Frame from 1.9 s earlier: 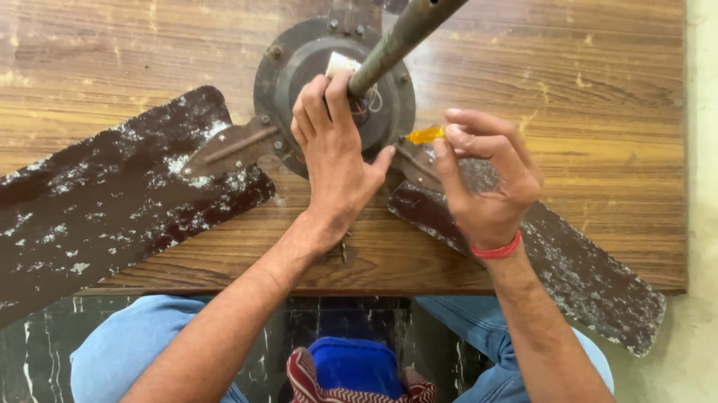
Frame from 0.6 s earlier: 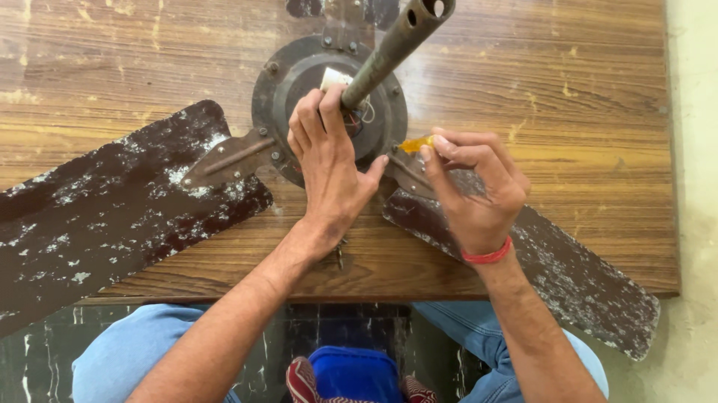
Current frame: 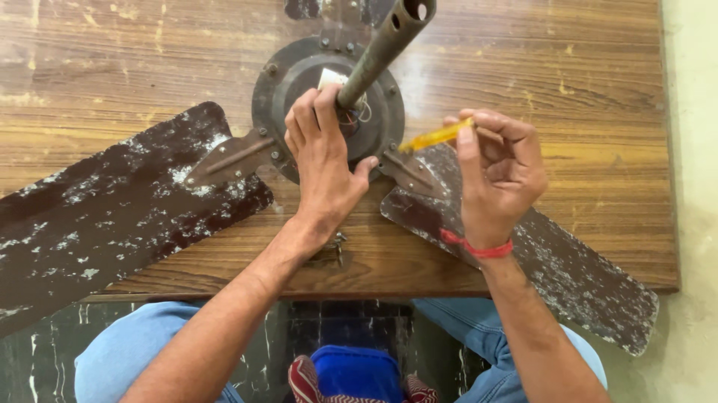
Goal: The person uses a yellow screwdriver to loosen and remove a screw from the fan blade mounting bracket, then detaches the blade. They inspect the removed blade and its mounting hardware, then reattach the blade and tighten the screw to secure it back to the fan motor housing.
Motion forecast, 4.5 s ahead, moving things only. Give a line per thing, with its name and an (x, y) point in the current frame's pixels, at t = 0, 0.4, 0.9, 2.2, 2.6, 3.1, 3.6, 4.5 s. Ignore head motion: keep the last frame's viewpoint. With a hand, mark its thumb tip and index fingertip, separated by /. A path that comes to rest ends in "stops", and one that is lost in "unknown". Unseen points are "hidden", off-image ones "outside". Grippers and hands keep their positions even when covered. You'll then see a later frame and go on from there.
right hand: (470, 131)/(477, 122) (375, 221)/(366, 214) (352, 245)/(344, 236) (381, 172)/(376, 157) (383, 176)/(381, 162) (382, 175)/(380, 161) (380, 174)/(378, 161) (374, 173)/(390, 163)

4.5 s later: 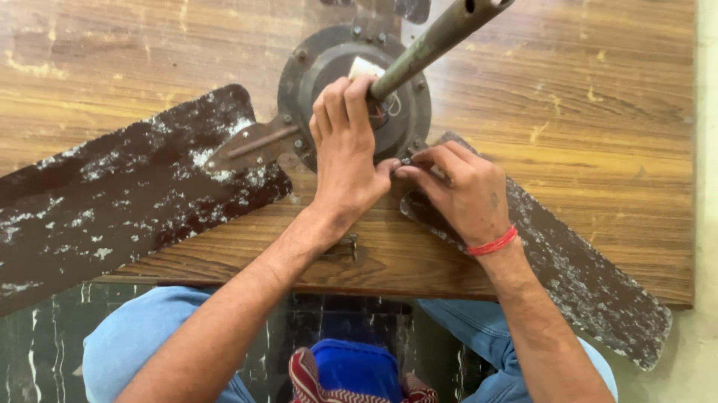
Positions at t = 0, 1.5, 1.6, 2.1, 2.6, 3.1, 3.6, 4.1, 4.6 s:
yellow screwdriver: hidden (429, 155) (428, 156) (438, 156) (452, 146) (452, 142) (451, 141) (446, 144) (434, 155)
left hand: (396, 158)/(368, 78) (404, 163)/(367, 74) (404, 163)/(367, 74) (405, 162)/(368, 75) (405, 161)/(368, 76) (413, 165)/(368, 73) (412, 162)/(368, 73) stops
right hand: (402, 170)/(419, 161) (445, 152)/(451, 147) (443, 154)/(450, 148) (448, 155)/(445, 141) (465, 139)/(463, 115) (465, 134)/(460, 116) (466, 132)/(460, 116) (458, 138)/(461, 121) (434, 161)/(461, 146)

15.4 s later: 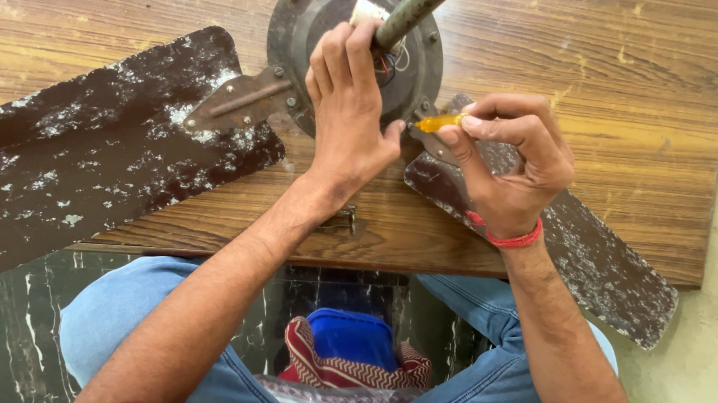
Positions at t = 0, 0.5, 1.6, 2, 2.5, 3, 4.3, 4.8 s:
yellow screwdriver: (439, 122) (441, 120) (475, 115) (465, 116) (460, 119) (459, 117) (464, 118) (501, 152)
right hand: (444, 125)/(471, 127) (445, 124)/(473, 125) (445, 130)/(467, 130) (442, 129)/(468, 128) (443, 130)/(464, 128) (442, 129)/(465, 129) (442, 122)/(464, 116) (464, 119)/(486, 108)

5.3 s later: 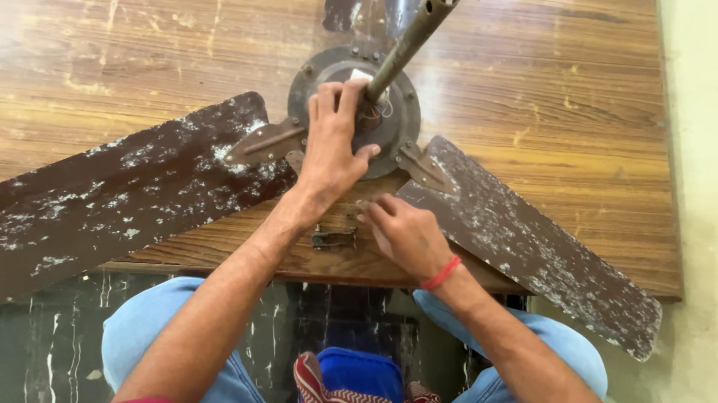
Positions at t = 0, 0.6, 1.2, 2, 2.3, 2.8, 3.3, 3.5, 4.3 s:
yellow screwdriver: hidden hidden (359, 210) (380, 211) stops
metal shackle clamp: (331, 238) (331, 238) (331, 238) (331, 238) (331, 238) (323, 237) (470, 111) (510, 50) outside
long metal bolt: (355, 238) hidden hidden hidden hidden hidden hidden (523, 89) (520, 47)
brown three-blade ceiling fan: (355, 113) (355, 110) (354, 110) (351, 111) (349, 110) (352, 108) (352, 103) (348, 103) (339, 100)
left hand: (372, 151)/(366, 84) (374, 139)/(365, 76) (378, 127)/(366, 79) (382, 116)/(371, 74) (380, 111)/(371, 70) (395, 88)/(389, 53) (421, 61)/outside (419, 52)/outside (428, 39)/outside
right hand: (366, 221)/(364, 206) (360, 230)/(349, 216) (359, 245)/(359, 224) (369, 240)/(362, 232) (369, 216)/(351, 220) (332, 252)/(328, 229) (452, 137)/(454, 104) (484, 75)/(489, 54) (453, 21)/outside

